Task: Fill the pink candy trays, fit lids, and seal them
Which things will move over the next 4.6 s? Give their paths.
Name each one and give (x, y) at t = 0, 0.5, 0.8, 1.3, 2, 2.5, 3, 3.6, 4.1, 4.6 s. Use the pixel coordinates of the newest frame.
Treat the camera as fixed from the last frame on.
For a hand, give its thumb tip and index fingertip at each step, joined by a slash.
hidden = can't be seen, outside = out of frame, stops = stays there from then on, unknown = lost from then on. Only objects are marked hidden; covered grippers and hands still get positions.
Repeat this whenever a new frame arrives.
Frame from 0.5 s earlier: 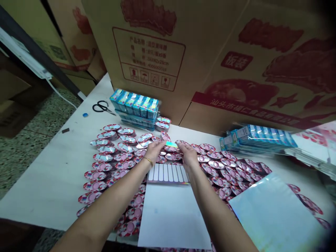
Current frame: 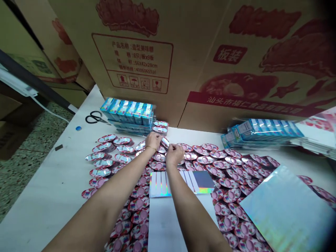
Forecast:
white sticker sheet with holographic strips: (181, 213) (181, 213) (181, 213) (183, 218) (184, 217) (186, 218) (185, 217) (185, 217) (185, 217) (187, 216)
holographic sealing sticker strip: hidden hidden hidden hidden hidden (209, 182) (177, 163) (161, 149) stops
left hand: (162, 136)/(161, 138) (163, 137)/(161, 136) (163, 137)/(160, 135) (184, 180)/(181, 173) (185, 179)/(181, 172) (185, 178)/(182, 170) (172, 158)/(171, 160) (156, 144)/(155, 146) (155, 144)/(154, 146) (185, 193)/(188, 187)
right hand: (173, 143)/(170, 145) (170, 143)/(171, 145) (173, 143)/(175, 143) (196, 177)/(193, 170) (198, 174)/(194, 168) (216, 184)/(214, 185) (186, 161)/(187, 160) (169, 150)/(168, 151) (168, 151)/(167, 152) outside

